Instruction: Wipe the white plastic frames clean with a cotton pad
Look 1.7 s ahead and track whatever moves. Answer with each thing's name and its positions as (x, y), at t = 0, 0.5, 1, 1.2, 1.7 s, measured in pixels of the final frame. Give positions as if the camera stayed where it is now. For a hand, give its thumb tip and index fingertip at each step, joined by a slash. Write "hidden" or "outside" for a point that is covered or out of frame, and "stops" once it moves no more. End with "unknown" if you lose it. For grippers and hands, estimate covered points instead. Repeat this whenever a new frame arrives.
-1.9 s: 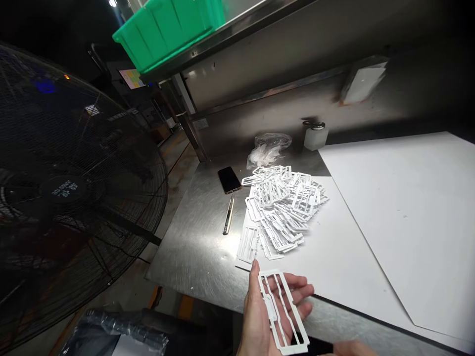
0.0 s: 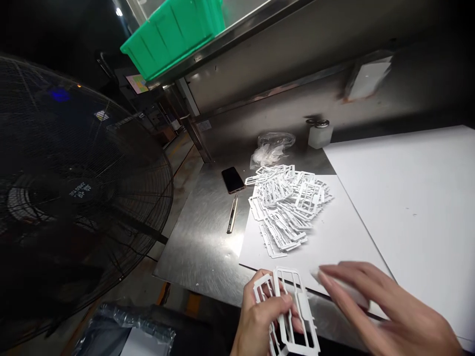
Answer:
stack of white plastic frames: (286, 312) (293, 313) (296, 324) stops
white cotton pad: (341, 288) (340, 291) (339, 294) (348, 290) (330, 301)
left hand: (294, 294)/(286, 290) (291, 286)/(283, 286) (281, 290)/(321, 309) (280, 292)/(318, 308) (280, 292)/(316, 315)

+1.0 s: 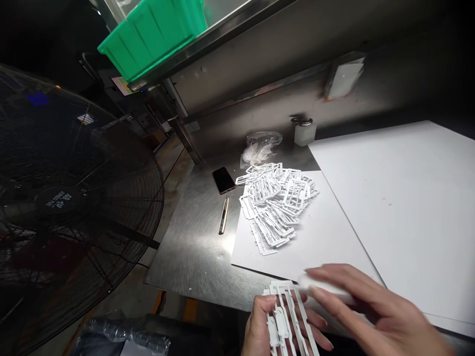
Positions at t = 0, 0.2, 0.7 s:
white cotton pad: (325, 287) (334, 282) (318, 294)
right hand: (315, 295)/(307, 283) (316, 279)/(305, 275) (323, 296)/(305, 290)

